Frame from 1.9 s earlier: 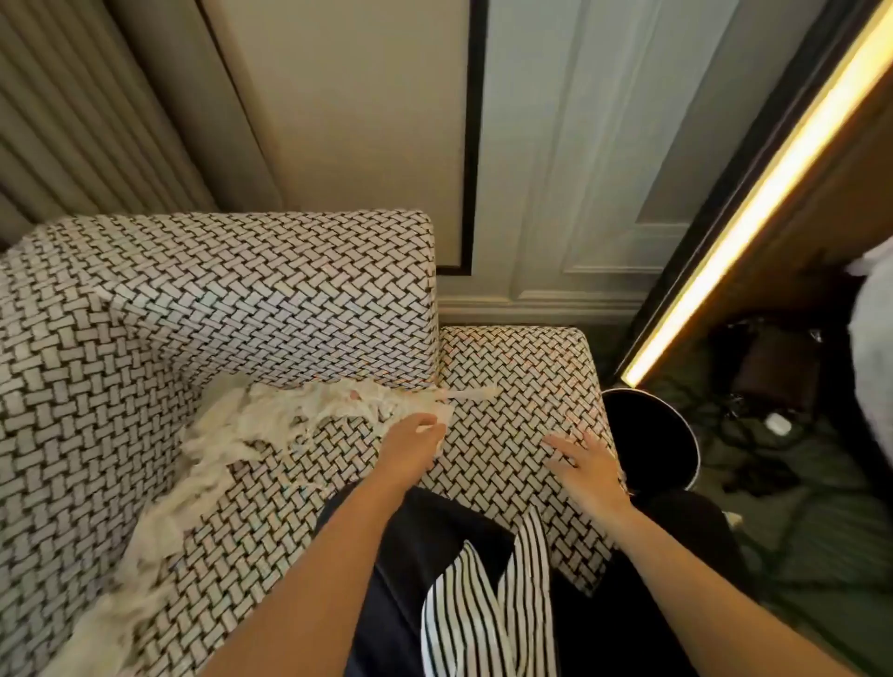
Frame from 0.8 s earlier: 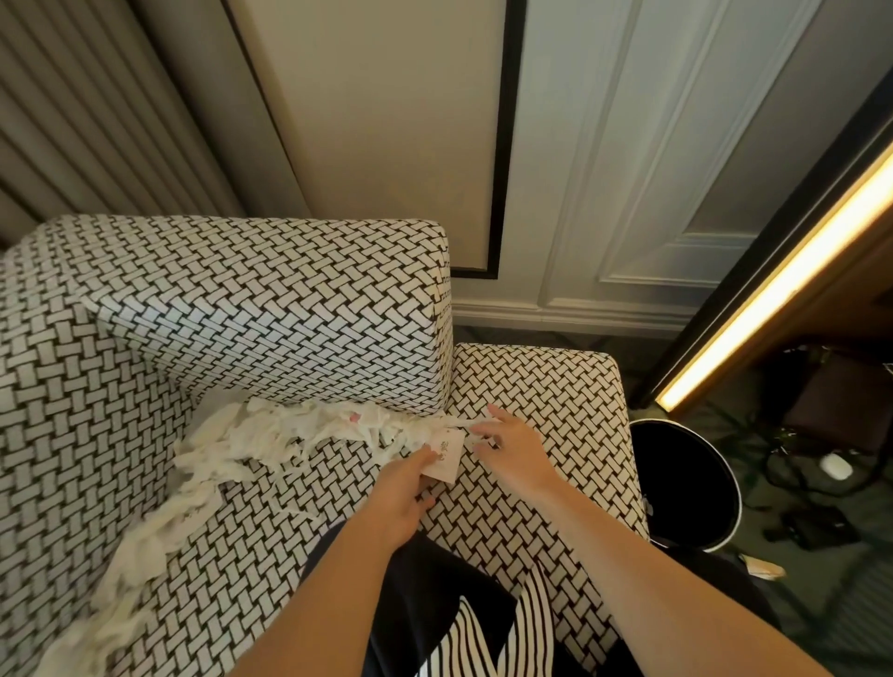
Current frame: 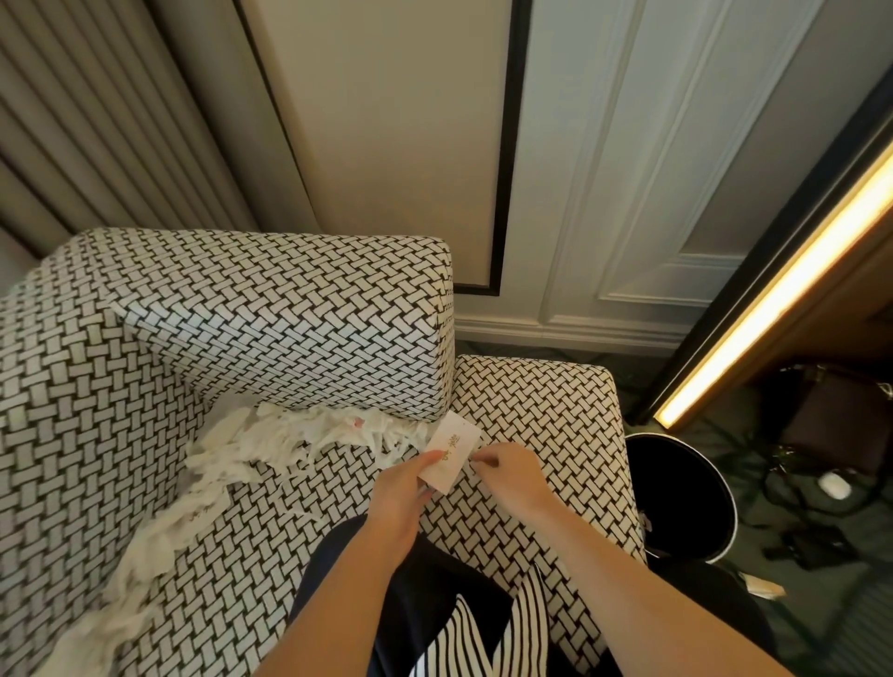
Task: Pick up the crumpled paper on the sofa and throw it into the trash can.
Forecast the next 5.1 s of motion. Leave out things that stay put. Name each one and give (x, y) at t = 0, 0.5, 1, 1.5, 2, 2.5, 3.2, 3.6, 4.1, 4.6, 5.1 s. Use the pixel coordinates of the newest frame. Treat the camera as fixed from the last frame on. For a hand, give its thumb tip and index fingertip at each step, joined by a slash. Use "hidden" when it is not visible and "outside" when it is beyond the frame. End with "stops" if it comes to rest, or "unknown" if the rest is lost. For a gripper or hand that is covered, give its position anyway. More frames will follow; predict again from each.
white paper card: (451, 451) (453, 450) (470, 467) (432, 461) (424, 454) (407, 463) (402, 459) (447, 493) (545, 522) (698, 497) (698, 484)
left hand: (441, 455)/(445, 449) (432, 476)/(444, 459) (421, 451)/(401, 443) (416, 431)/(426, 427) (405, 433)/(412, 425) (390, 432)/(391, 432) (374, 433)/(373, 417) (430, 473)/(417, 455) (516, 489)/(526, 468) (619, 457)/(621, 441) (580, 449)/(587, 440)
right hand: (478, 460)/(460, 456) (469, 442)/(462, 456) (465, 457)/(471, 440) (421, 458)/(412, 439) (404, 448)/(397, 441) (383, 460)/(370, 443) (387, 459)/(374, 445) (426, 488)/(414, 476) (518, 493)/(524, 470) (687, 473)/(685, 464) (726, 464)/(719, 477)

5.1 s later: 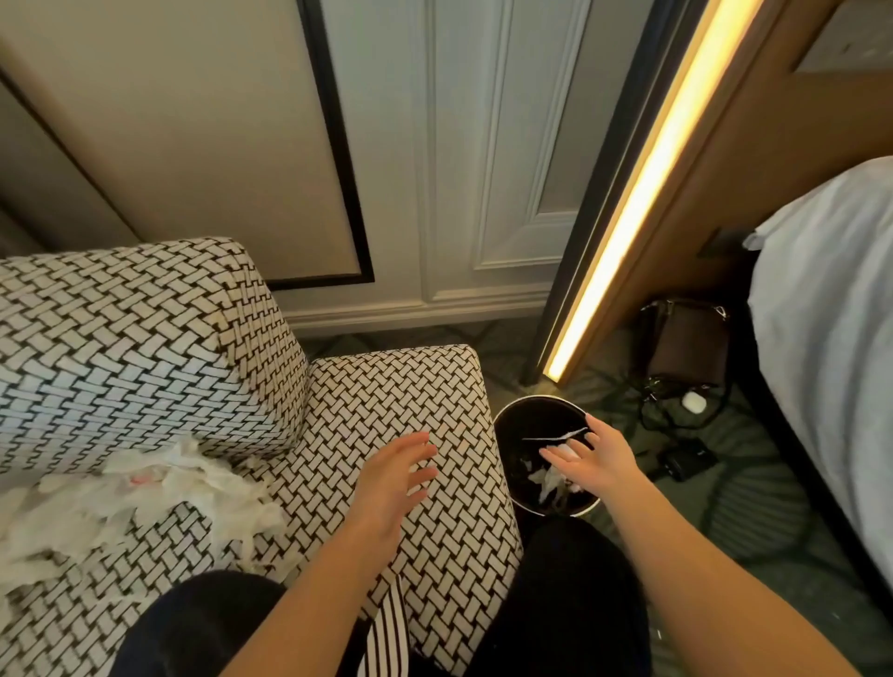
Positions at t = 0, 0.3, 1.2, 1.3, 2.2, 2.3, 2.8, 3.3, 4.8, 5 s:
crumpled white tissue wad: (234, 504) (234, 504) (234, 504) (234, 504) (225, 484) (215, 481) (178, 490) (144, 503) (272, 472) (346, 464)
left hand: (424, 447)/(434, 434) (377, 464)/(388, 451) (81, 545)/(109, 528) (85, 554)/(111, 539) (201, 487)/(215, 480) (200, 495)/(211, 487) (162, 514)/(171, 495) (128, 516)/(137, 490) (216, 477)/(224, 462) (296, 464)/(295, 448)
right hand: (580, 420)/(580, 431) (543, 423)/(536, 420) (199, 548)/(217, 543) (192, 542)/(214, 554) (221, 451)/(207, 465) (207, 458)/(196, 462) (153, 465)/(140, 479) (128, 466)/(98, 496) (301, 484)/(280, 425) (373, 458)/(390, 406)

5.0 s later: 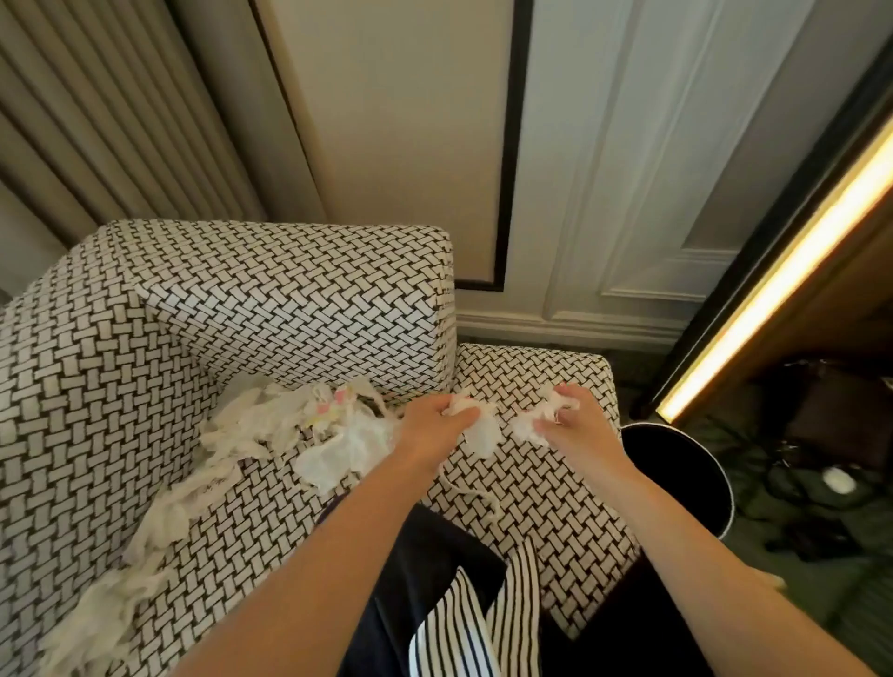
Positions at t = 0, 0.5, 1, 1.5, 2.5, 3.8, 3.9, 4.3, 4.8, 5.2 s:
crumpled white tissue wad: (511, 422) (658, 443) (703, 460) (665, 486) hidden hidden hidden hidden hidden hidden
torn white tissue strip: hidden (389, 410) (389, 410) (389, 410) (389, 410) (394, 429) (404, 423) (448, 412) (492, 419) (608, 431)
crumpled white tissue piece: (342, 452) (342, 452) (342, 452) (342, 452) (342, 452) (342, 452) (342, 452) (357, 452) (389, 420) (537, 424)
left hand: (477, 409)/(471, 399) (614, 405)/(600, 402) (668, 380)/(664, 402) (667, 387)/(665, 400) (348, 412)/(361, 413) (335, 440)/(345, 438) (346, 440)/(357, 438) (382, 452)/(377, 463) (397, 395)/(398, 394) (547, 395)/(543, 390)
right hand: (532, 422)/(548, 385) (703, 469)/(709, 470) (709, 483)/(701, 483) (736, 452)/(709, 451) (463, 491)/(433, 420) (413, 444)/(408, 446) (421, 437)/(415, 438) (454, 426)/(450, 421) (492, 437)/(486, 436) (605, 446)/(595, 448)

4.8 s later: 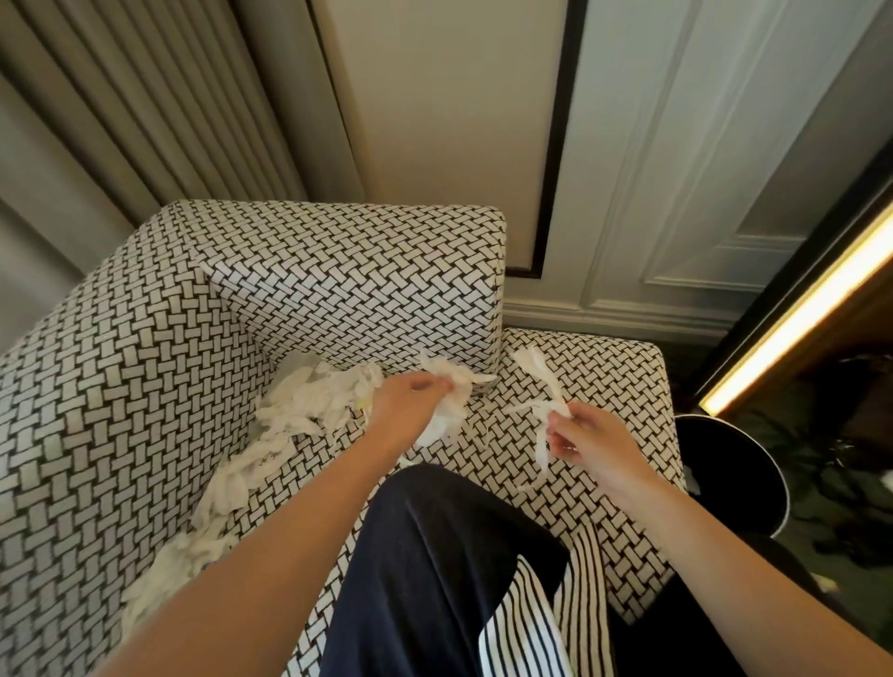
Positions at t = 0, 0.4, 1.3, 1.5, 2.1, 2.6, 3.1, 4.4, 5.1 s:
torn white tissue strip: (547, 402) (668, 418) (772, 435) (717, 437) hidden hidden hidden hidden hidden
crumpled white tissue piece: (446, 399) (599, 407) (747, 441) (738, 453) hidden hidden hidden hidden hidden
tissue with pink and yellow marks: (394, 394) (394, 394) (394, 394) (394, 394) (394, 394) (394, 394) (385, 401) (518, 407) (501, 429)
small white tissue scrap: hidden hidden hidden hidden hidden hidden hidden (389, 407) (392, 450)
left hand: (454, 375)/(453, 374) (609, 378)/(603, 373) (766, 420)/(761, 402) (722, 419)/(717, 403) (609, 399)/(609, 392) (409, 408)/(418, 402) (345, 436)/(356, 431) (424, 428)/(412, 414) (386, 452)/(389, 459)
right hand: (547, 420)/(540, 419) (666, 433)/(654, 435) (741, 454)/(738, 450) (727, 456)/(750, 444) (621, 400)/(611, 390) (459, 416)/(444, 422) (384, 408)/(374, 398) (526, 405)/(522, 390) (513, 421)/(511, 411)

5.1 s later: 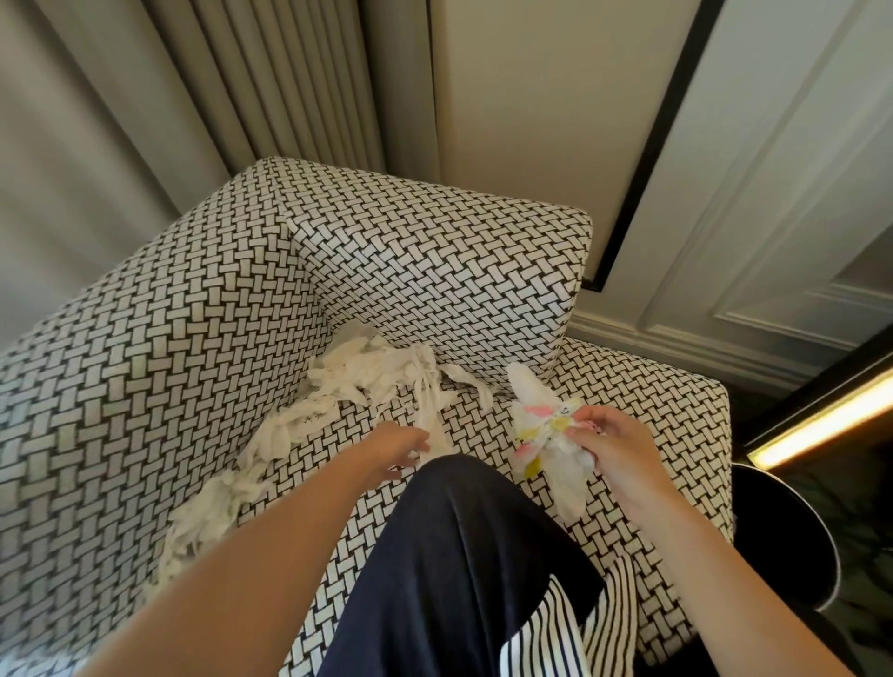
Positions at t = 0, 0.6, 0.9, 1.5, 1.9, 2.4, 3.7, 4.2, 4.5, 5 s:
tissue with pink and yellow marks: (550, 438) (649, 439) (781, 482) (833, 563) (828, 531) (799, 556) stops
small white tissue scrap: (433, 436) (566, 415) (690, 453) hidden hidden hidden hidden hidden hidden hidden
left hand: (427, 436)/(427, 443) (572, 407)/(559, 404) (698, 433)/(686, 440) (829, 500)/(825, 473) (714, 476)/(717, 468) (637, 442)/(641, 435) (393, 412)/(403, 408) (408, 444)/(420, 423) (446, 445)/(440, 441) (421, 439)/(419, 432)
right hand: (563, 432)/(564, 422) (668, 431)/(676, 402) (805, 470)/(807, 450) (874, 578)/(872, 562) (868, 530)/(849, 531) (753, 459)/(741, 449) (537, 402)/(535, 395) (506, 429)/(495, 410) (510, 422)/(503, 415) (466, 408)/(461, 395)

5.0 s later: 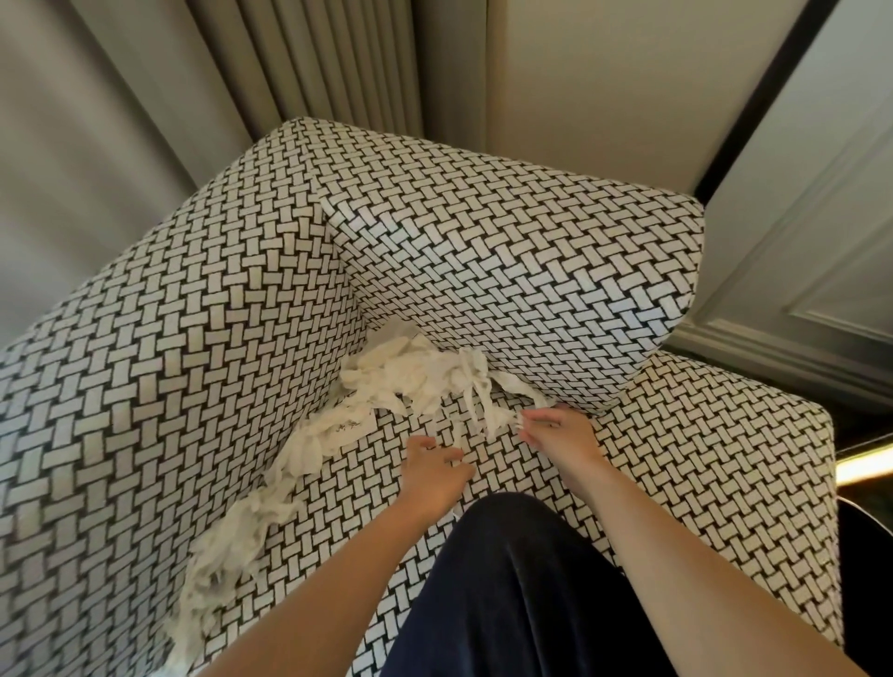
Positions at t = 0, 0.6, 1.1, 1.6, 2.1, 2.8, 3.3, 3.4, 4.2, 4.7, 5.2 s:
bunch of shredded white tissue: (467, 378) (468, 380) (464, 376) (473, 371) (531, 387) (743, 414) outside outside outside (844, 593) (844, 593)
flat white tissue sheet: hidden hidden hidden (459, 406) (509, 430) stops
left hand: (470, 461)/(465, 449) (424, 404)/(429, 398) (429, 432)/(432, 418) (442, 427)/(440, 417) (493, 425)/(495, 409) (694, 446)/(684, 422) (869, 486)/(857, 472) outside outside outside outside
right hand: (521, 425)/(515, 409) (496, 413)/(498, 424) (493, 404)/(495, 423) (499, 388)/(509, 396) (582, 369)/(601, 408) (837, 400)/(810, 418) outside outside outside outside outside

